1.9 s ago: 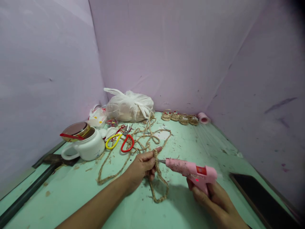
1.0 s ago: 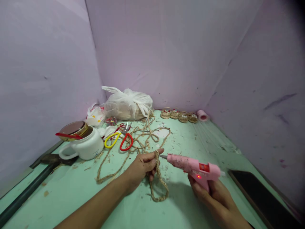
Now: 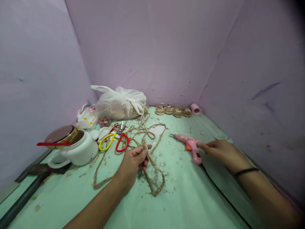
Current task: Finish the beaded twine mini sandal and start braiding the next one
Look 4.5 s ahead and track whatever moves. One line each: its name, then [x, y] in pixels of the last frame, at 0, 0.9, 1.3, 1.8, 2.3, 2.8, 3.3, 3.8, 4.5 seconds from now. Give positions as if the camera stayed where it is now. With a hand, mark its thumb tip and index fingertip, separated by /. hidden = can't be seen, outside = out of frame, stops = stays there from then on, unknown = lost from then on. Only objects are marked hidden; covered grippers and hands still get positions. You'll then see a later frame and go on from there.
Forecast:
pink hot glue gun: [194, 152] [192, 144] stops
braided jute twine: [147, 154] [152, 160] [155, 165] [155, 161] [157, 161] [159, 161] [158, 158] [148, 152] [158, 158]
left hand: [150, 150]/[152, 146] [154, 154]/[155, 149] [158, 164]/[161, 168] [157, 160]/[155, 168] [154, 171]/[159, 169] [157, 170]/[162, 165] [150, 161]/[154, 155] [137, 149]/[139, 142] [147, 162]/[152, 156]

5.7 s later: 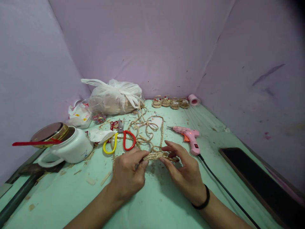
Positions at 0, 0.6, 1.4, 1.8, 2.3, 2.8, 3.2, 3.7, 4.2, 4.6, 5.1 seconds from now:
braided jute twine: [155, 155] [159, 165] [159, 169] [159, 169] [160, 170] [160, 169] [161, 168] [154, 170] [152, 156] [151, 156] [149, 152]
red and yellow handled scissors: [120, 139] [120, 139] [120, 139] [120, 139] [120, 139] [120, 139] [120, 139] [122, 138] [117, 131] [110, 129] [106, 132]
left hand: [146, 160]/[151, 155] [150, 170]/[155, 166] [149, 173]/[155, 175] [150, 174]/[154, 175] [152, 174]/[152, 178] [156, 174]/[157, 173] [155, 174]/[157, 177] [127, 144]/[129, 145] [114, 137]/[113, 140] [105, 134]/[105, 136] [124, 142]/[131, 133]
right hand: [164, 157]/[166, 142] [171, 169]/[173, 167] [168, 170]/[165, 166] [169, 171]/[164, 169] [170, 172]/[166, 169] [168, 170]/[164, 170] [165, 173]/[160, 166] [163, 172]/[159, 173] stops

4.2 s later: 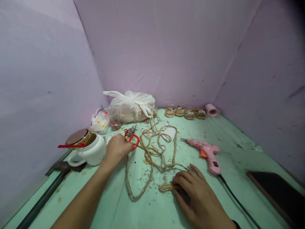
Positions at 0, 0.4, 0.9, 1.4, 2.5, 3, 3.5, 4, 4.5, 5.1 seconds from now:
braided jute twine: [164, 169] [163, 168] [162, 164] [176, 150] [177, 140] [172, 159] [167, 182] [173, 185] [172, 184] [176, 184]
red and yellow handled scissors: [131, 138] [125, 135] [121, 138] stops
left hand: [128, 144]/[127, 147] [121, 141]/[120, 142] [137, 150]/[144, 141] [167, 99]/[171, 97] [177, 109]/[181, 106] unknown

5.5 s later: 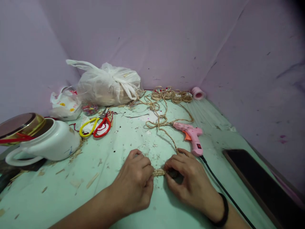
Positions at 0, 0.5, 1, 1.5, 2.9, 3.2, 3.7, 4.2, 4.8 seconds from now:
braided jute twine: [159, 172] [152, 174] [155, 170] [152, 174] [158, 170] [158, 170] [156, 168] [148, 117] [148, 152]
left hand: [151, 177]/[155, 180] [149, 178]/[153, 179] [150, 178]/[153, 180] [146, 179]/[148, 181] [132, 155]/[131, 163] [135, 158]/[135, 163] [141, 162]/[144, 169] [139, 128]/[138, 128] [139, 137]/[141, 135]
right hand: [169, 174]/[165, 175] [159, 175]/[155, 176] [160, 175]/[155, 176] [161, 176]/[157, 178] [197, 161]/[204, 184] [186, 162]/[185, 164] [197, 155]/[196, 144] [206, 152]/[218, 140] [193, 155]/[191, 151]

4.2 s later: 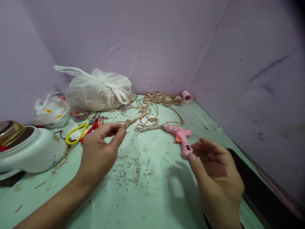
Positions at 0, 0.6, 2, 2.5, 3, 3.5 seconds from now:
braided jute twine: [134, 120] [137, 156] [149, 178] [147, 175] [146, 173] [146, 177]
left hand: [125, 132]/[125, 133] [127, 141]/[129, 140] [139, 180]/[143, 183] unknown
right hand: [191, 153]/[201, 140] [180, 156]/[178, 152] [154, 185]/[152, 176] unknown

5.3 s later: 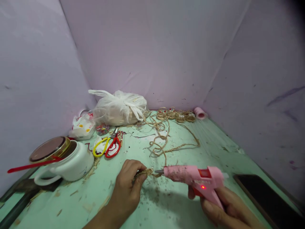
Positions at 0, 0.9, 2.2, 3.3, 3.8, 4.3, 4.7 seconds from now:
pink hot glue gun: [196, 178] [199, 174] [194, 179] [192, 181] [193, 179] [203, 155] [202, 158]
braided jute twine: [150, 172] [151, 171] [151, 173] [153, 179] [152, 178] [153, 181] [153, 177]
left hand: [144, 173]/[147, 174] [145, 172]/[147, 173] [144, 175]/[147, 175] [143, 181]/[151, 178] [144, 179]/[148, 176] [147, 183]/[150, 182] [148, 180]/[150, 182]
right hand: [202, 202]/[191, 191] [202, 193]/[195, 194] [196, 198]/[193, 199] [196, 199]/[192, 199] [198, 194]/[193, 198] [202, 158]/[201, 164] [176, 177]/[177, 172]

